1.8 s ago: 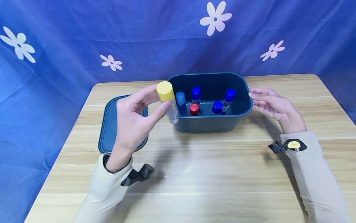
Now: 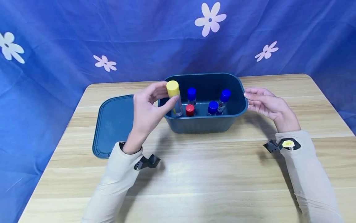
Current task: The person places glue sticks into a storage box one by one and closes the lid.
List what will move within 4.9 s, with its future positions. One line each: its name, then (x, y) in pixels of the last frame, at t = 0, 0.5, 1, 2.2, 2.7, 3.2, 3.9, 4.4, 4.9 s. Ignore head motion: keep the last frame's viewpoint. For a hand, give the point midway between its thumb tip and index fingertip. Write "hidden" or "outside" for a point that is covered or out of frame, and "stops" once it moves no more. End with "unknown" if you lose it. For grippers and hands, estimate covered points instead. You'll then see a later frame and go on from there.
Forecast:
yellow-capped glue stick: (175, 94) (179, 104) (180, 106) (179, 108) stops
left hand: (165, 91) (171, 102) (172, 104) (171, 107) (172, 107) (160, 103) (109, 117) (93, 128) (84, 139)

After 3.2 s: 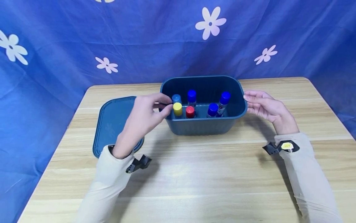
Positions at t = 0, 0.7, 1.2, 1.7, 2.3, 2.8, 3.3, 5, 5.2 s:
dark teal plastic box lid: (118, 126) (118, 126) (118, 126) (118, 126) (119, 126) (119, 126) (118, 127) (113, 112) (112, 108)
left hand: (161, 105) (111, 118) (94, 129) (85, 140) (84, 147) (82, 150) (79, 148) (80, 131) (78, 128)

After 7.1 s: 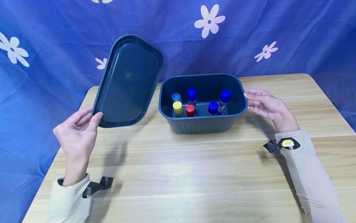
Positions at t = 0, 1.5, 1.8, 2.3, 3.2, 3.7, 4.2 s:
dark teal plastic box lid: (128, 84) (166, 68) (174, 68) (190, 75) (197, 88) (200, 91) (200, 92)
left hand: (86, 109) (117, 92) (123, 91) (139, 94) (156, 100) (159, 106) (162, 111)

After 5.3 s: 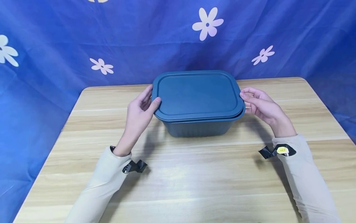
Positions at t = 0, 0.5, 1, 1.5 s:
right hand: (230, 94) (231, 86) (231, 90) unknown

